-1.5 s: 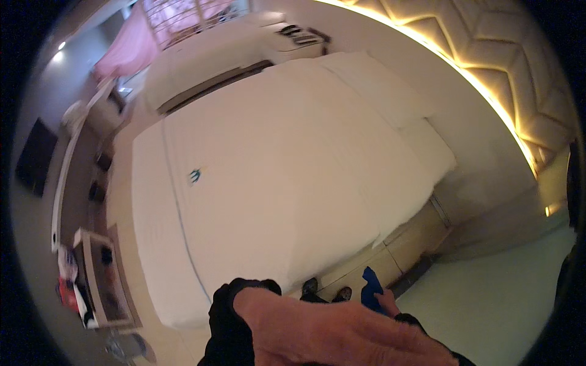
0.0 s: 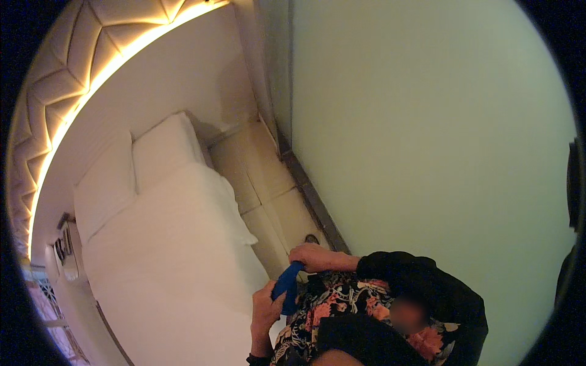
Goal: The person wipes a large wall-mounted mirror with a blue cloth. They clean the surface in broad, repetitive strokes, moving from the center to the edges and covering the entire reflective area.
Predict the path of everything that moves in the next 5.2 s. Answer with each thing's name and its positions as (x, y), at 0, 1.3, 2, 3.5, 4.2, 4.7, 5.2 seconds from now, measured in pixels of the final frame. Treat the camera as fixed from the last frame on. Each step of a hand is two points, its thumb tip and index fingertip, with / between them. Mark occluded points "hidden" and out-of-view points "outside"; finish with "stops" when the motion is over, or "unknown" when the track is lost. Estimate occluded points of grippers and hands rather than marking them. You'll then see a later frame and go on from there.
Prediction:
blue cloth: (288, 286) (271, 196) (374, 51) hidden hidden hidden outside
left hand: (286, 292)/(281, 286) (253, 191)/(259, 181) (318, 2)/outside unknown
right hand: (297, 267)/(293, 262) (306, 199)/(306, 189) (434, 111)/(432, 76) unknown

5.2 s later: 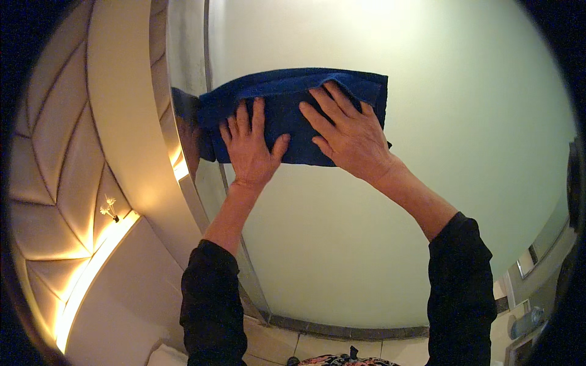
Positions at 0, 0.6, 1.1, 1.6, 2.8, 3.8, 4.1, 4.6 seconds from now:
blue cloth: (293, 116) (278, 59) (338, 55) (394, 154) (427, 21) (453, 67) (440, 181) (476, 108)
left hand: (283, 132)/(256, 96) (268, 69)/(242, 37) (321, 61)/(301, 20) (380, 181)/(383, 137) (419, 5)/outside (448, 58)/(445, 25) (435, 201)/(441, 167) (476, 99)/(486, 69)
right hand: (319, 138)/(308, 106) (287, 89)/(280, 51) (351, 85)/(350, 47) (406, 190)/(404, 159) (437, 39)/(445, 10) (460, 79)/(474, 50) (438, 211)/(444, 186) (490, 104)/(501, 80)

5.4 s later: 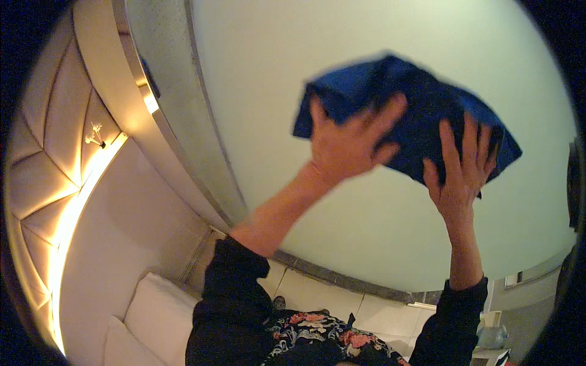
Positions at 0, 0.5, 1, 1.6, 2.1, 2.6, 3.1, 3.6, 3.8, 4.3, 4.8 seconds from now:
blue cloth: (407, 119) (275, 103) (306, 198) (504, 186) (536, 197) (554, 192) hidden hidden hidden (550, 229) (544, 240)
left hand: (395, 145)/(404, 101) (262, 124)/(229, 91) (309, 206)/(286, 190) (496, 203)/(507, 166) (526, 207)/(543, 181) (553, 191)/(567, 177) unknown
right hand: (429, 156)/(445, 122) (292, 135)/(281, 106) (312, 221)/(300, 205) (491, 197)/(515, 187) (523, 206)/(543, 197) (542, 201)/(560, 198) unknown

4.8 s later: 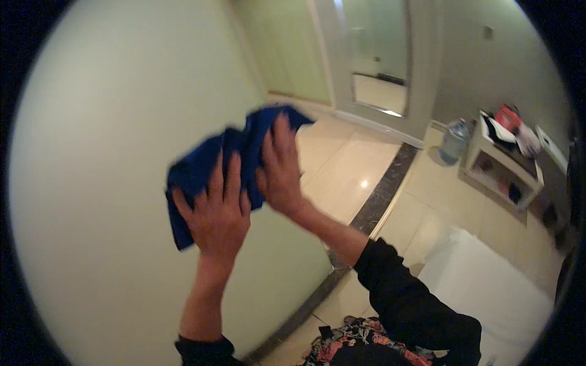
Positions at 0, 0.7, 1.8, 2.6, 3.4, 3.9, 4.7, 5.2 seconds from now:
blue cloth: (236, 169) (262, 259) (184, 320) outside hidden hidden hidden hidden
left hand: (232, 193)/(225, 160) (259, 279)/(248, 272) (188, 325)/(170, 333) outside unknown
right hand: (249, 169)/(257, 132) (285, 247)/(272, 250) (196, 310)/(186, 314) outside unknown

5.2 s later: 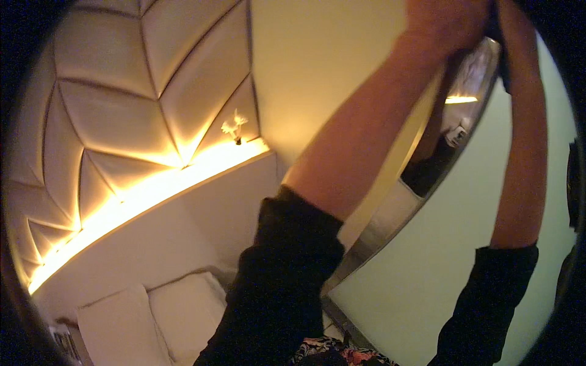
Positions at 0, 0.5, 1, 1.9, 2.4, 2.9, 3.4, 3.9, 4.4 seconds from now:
blue cloth: (496, 27) outside (401, 159) (365, 225) (354, 250) (293, 307) (261, 304) (247, 250) (188, 178)

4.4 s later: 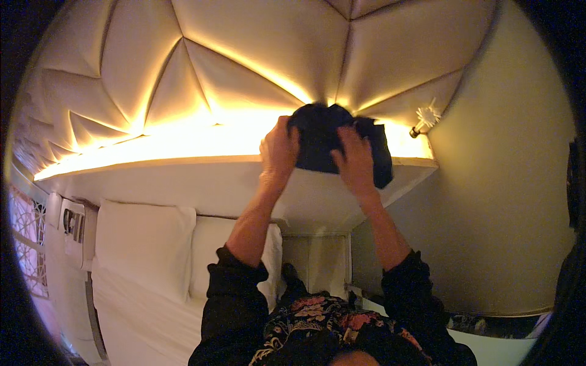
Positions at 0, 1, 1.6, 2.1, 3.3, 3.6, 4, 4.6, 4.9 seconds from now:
blue cloth: (334, 142) (256, 149) (181, 158) (140, 158) (131, 158) (142, 154) (162, 147) (299, 133) (321, 130)
left hand: (293, 126)/(288, 121) (251, 148)/(234, 137) (174, 153)/(160, 145) (133, 151)/(122, 151) (129, 159)/(119, 152) (133, 147)/(126, 143) (152, 140)/(143, 139) (291, 139)/(282, 124) (321, 140)/(318, 120)
right hand: (336, 150)/(343, 130) (291, 177)/(273, 148) (208, 179)/(189, 155) (151, 177)/(140, 154) (136, 179)/(131, 156) (152, 177)/(142, 153) (176, 180)/(169, 153) (318, 158)/(316, 137) (334, 156)/(336, 131)

